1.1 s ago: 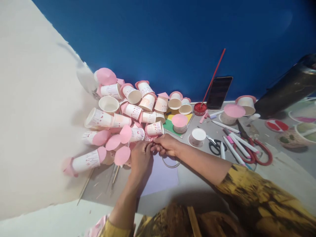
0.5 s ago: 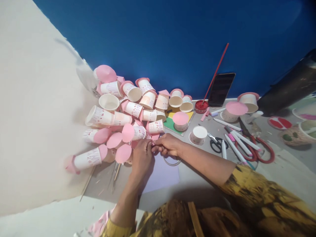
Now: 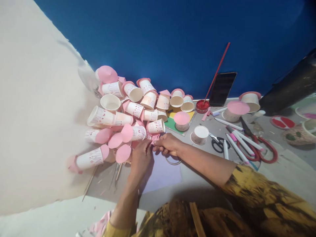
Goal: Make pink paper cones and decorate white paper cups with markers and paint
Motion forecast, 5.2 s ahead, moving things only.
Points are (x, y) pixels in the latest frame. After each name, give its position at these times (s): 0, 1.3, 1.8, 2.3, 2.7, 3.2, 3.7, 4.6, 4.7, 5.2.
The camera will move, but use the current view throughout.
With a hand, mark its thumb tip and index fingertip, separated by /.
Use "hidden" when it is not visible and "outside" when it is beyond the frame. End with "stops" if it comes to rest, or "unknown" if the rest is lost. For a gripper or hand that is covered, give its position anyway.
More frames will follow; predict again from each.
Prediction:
large pink paper sheet: (155, 139) (162, 149) (175, 182) (183, 181) (183, 171) (192, 166) (206, 174) stops
decorated white paper cup: (200, 135) (200, 135) (200, 135) (200, 135) (201, 135) (270, 122) (273, 136) (295, 138) (303, 134) (275, 122)
metal bangle ring: (173, 157) (173, 157) hidden hidden hidden hidden hidden (163, 154) (157, 156) (154, 158)
left hand: (149, 145)/(155, 143) (154, 143)/(156, 146) (157, 144)/(158, 145) (180, 184)/(181, 164) (185, 188)/(188, 167) (215, 201)/(222, 177) (162, 168)/(163, 170) (166, 167)/(169, 164) (157, 168)/(159, 164) (200, 178)/(202, 157)
right hand: (152, 143)/(155, 145) (167, 162)/(170, 165) outside (213, 151)/(214, 138) (204, 139)/(205, 130) (292, 123)/(292, 113) (292, 141)/(292, 129) (311, 141)/(315, 131) outside (278, 123)/(286, 116)

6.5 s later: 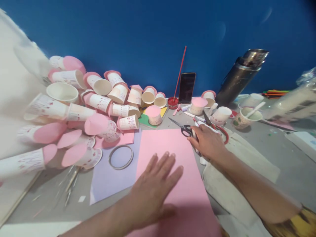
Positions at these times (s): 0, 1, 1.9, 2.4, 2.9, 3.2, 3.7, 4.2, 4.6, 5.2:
large pink paper sheet: (172, 178) (167, 177) (165, 178) (169, 170) (170, 163) stops
white marker with purple end: (196, 140) (196, 140) (196, 140) (196, 140) (196, 140) (196, 140) (196, 140) (196, 140) (191, 120) (187, 120)
left hand: (177, 209)/(183, 168) (200, 223)/(205, 206) (195, 236)/(200, 220) (187, 204)/(197, 184) (168, 190)/(178, 160) (170, 188)/(178, 158) (171, 185)/(178, 157) (169, 182)/(178, 157) (168, 185)/(177, 158) (172, 185)/(175, 158)
right hand: (190, 136)/(191, 130) (190, 136)/(191, 129) (190, 136)/(191, 129) (190, 137)/(190, 129) (188, 135)/(188, 128) (189, 129)/(190, 118) (203, 124)/(202, 126) (191, 133)/(197, 134) (192, 130)/(195, 132) (191, 127)/(191, 124)

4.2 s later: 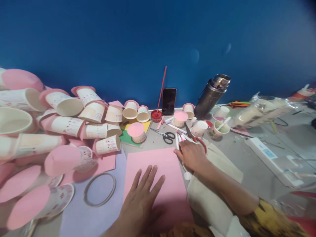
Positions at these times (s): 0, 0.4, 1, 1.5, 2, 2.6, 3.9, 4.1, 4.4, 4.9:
metal bangle ring: (100, 190) (100, 190) (100, 190) (100, 190) (100, 190) (94, 195) (138, 167) stops
white marker with purple end: (177, 142) (176, 139) (176, 143) (167, 152) (165, 157) (167, 154) (175, 151) stops
left hand: (157, 204)/(165, 177) (157, 208)/(164, 177) (161, 209)/(163, 179) (135, 189)/(139, 186) (142, 192)/(148, 186) (103, 196)/(104, 180) (138, 188)/(144, 183) (140, 189)/(145, 184) (140, 189)/(145, 183) (142, 189)/(146, 182)
right hand: (176, 149)/(181, 149) (177, 145)/(179, 146) (175, 146)/(175, 142) (168, 163)/(159, 160) (166, 162)/(160, 163) (166, 163)/(160, 161) (165, 161)/(159, 159) stops

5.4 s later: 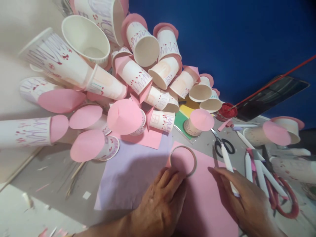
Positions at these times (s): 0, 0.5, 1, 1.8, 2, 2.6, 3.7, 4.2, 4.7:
white marker with purple end: (229, 169) (239, 174) (217, 146) (177, 135) (181, 133) (214, 154) (208, 177) (206, 177) (204, 175)
left hand: (181, 195)/(188, 188) (181, 195)/(192, 182) (182, 195)/(192, 185) (183, 194)/(193, 186) (183, 195)/(193, 185) (180, 194)/(191, 183) (182, 191)/(191, 186) (176, 172)/(185, 172) unknown
right hand: (223, 178)/(213, 170) (230, 184)/(221, 174) (214, 145)/(214, 144) (172, 131)/(179, 137) (177, 129)/(184, 134) (209, 152)/(210, 155) (211, 192)/(197, 176) (204, 190)/(196, 177) (207, 191)/(196, 180)

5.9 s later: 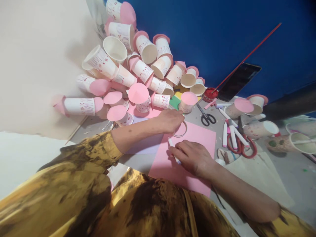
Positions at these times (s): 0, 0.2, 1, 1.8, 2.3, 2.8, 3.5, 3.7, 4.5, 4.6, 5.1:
metal bangle ring: (178, 128) (178, 128) (179, 128) (179, 127) (179, 126) (176, 126) (175, 127) (175, 126) (148, 129) (147, 128) (152, 128)
white marker with purple end: (174, 151) (176, 150) (172, 144) (203, 135) (212, 129) (179, 117) (166, 115) (178, 110) (212, 109) (208, 109) (212, 108)
left hand: (170, 130)/(177, 126) (173, 128)/(175, 126) (176, 123)/(175, 126) (170, 125)/(173, 126) (185, 160)/(189, 139) (192, 165)/(189, 139) (192, 166)/(189, 140) (191, 161)/(188, 140) (145, 139)/(148, 141) (149, 141)/(151, 145) (169, 146)/(166, 146)
right hand: (176, 152)/(172, 152) (176, 154)/(174, 152) (172, 146)/(170, 142) (203, 139)/(196, 134) (208, 129)/(204, 125) (175, 114)/(177, 118) (162, 112)/(167, 115) (172, 108)/(178, 114) (208, 120)/(208, 110) (209, 120)/(209, 111) (211, 122)/(207, 124)

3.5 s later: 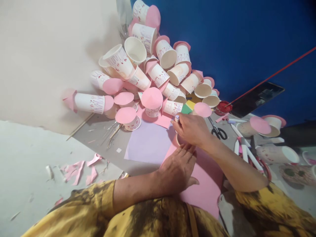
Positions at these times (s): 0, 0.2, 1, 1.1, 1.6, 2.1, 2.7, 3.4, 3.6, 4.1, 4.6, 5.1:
large pink paper sheet: (197, 172) (197, 172) (197, 172) (197, 172) (202, 170) (209, 173) (215, 171) (258, 202) (232, 191) (207, 168) (191, 162) (199, 155)
metal bangle ring: (185, 139) (186, 137) (159, 138) (159, 137) (164, 138) (164, 138) (164, 138) hidden hidden hidden hidden hidden
white marker with purple end: (177, 123) (191, 120) (225, 124) (220, 123) (226, 122) stops
black-handled scissors: (217, 131) (217, 131) (217, 131) (217, 131) (217, 131) (216, 129) (226, 132) (262, 129) (260, 138) (236, 130) (235, 128) (239, 149)
left hand: (199, 185)/(198, 154) (198, 179)/(198, 155) (153, 148)/(155, 149) (156, 149)/(157, 154) (177, 158)/(173, 157) (181, 156)/(174, 162) (181, 151)/(174, 143) (195, 132)/(191, 129) (203, 138)/(197, 137) (202, 131)/(198, 129) (194, 138)/(189, 134) (197, 134)/(187, 132)
right hand: (174, 121)/(178, 124) (186, 118)/(191, 125) (221, 136)/(221, 125) (222, 136)/(222, 126) (223, 138)/(219, 139) (216, 132)/(221, 132) (229, 138)/(228, 140) (268, 139)/(238, 133) (265, 144)/(238, 138) (227, 141)/(226, 139) (232, 135)/(224, 135) (235, 155)/(228, 158)

